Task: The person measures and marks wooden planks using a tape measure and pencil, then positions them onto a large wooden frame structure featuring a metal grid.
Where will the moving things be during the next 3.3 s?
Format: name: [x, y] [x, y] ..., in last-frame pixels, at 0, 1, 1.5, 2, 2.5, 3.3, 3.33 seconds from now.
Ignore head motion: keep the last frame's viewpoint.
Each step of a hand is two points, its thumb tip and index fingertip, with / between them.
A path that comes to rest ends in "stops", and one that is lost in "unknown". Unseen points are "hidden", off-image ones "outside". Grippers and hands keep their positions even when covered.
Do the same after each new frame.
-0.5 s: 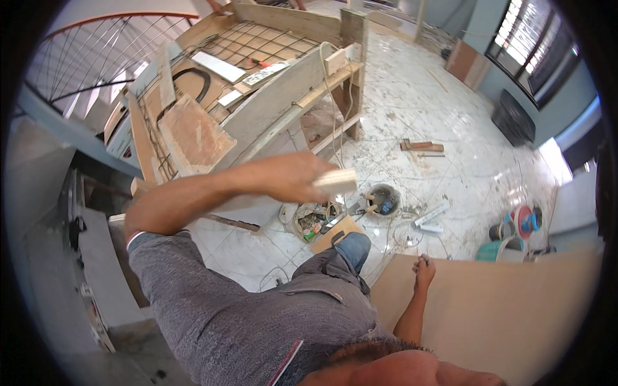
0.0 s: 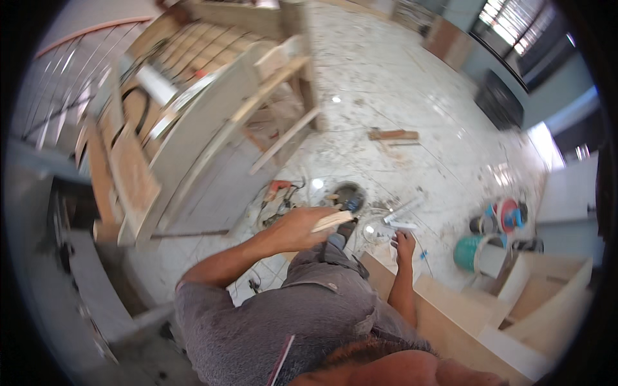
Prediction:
light wooden plank: [331, 221] [385, 115] [405, 78] [378, 65] [333, 52] [308, 73] [309, 74]
left hand: [333, 234]/[341, 214] [391, 121]/[387, 114] [410, 81]/[402, 74] [384, 66]/[374, 61] [339, 51]/[327, 48] [304, 68]/[301, 80] [305, 69]/[303, 80]
right hand: [400, 234]/[399, 231] [424, 233]/[422, 234] [472, 152]/[469, 152] [425, 99]/[422, 99] [379, 71]/[382, 74] [256, 1]/[252, 4] outside/[247, 2]

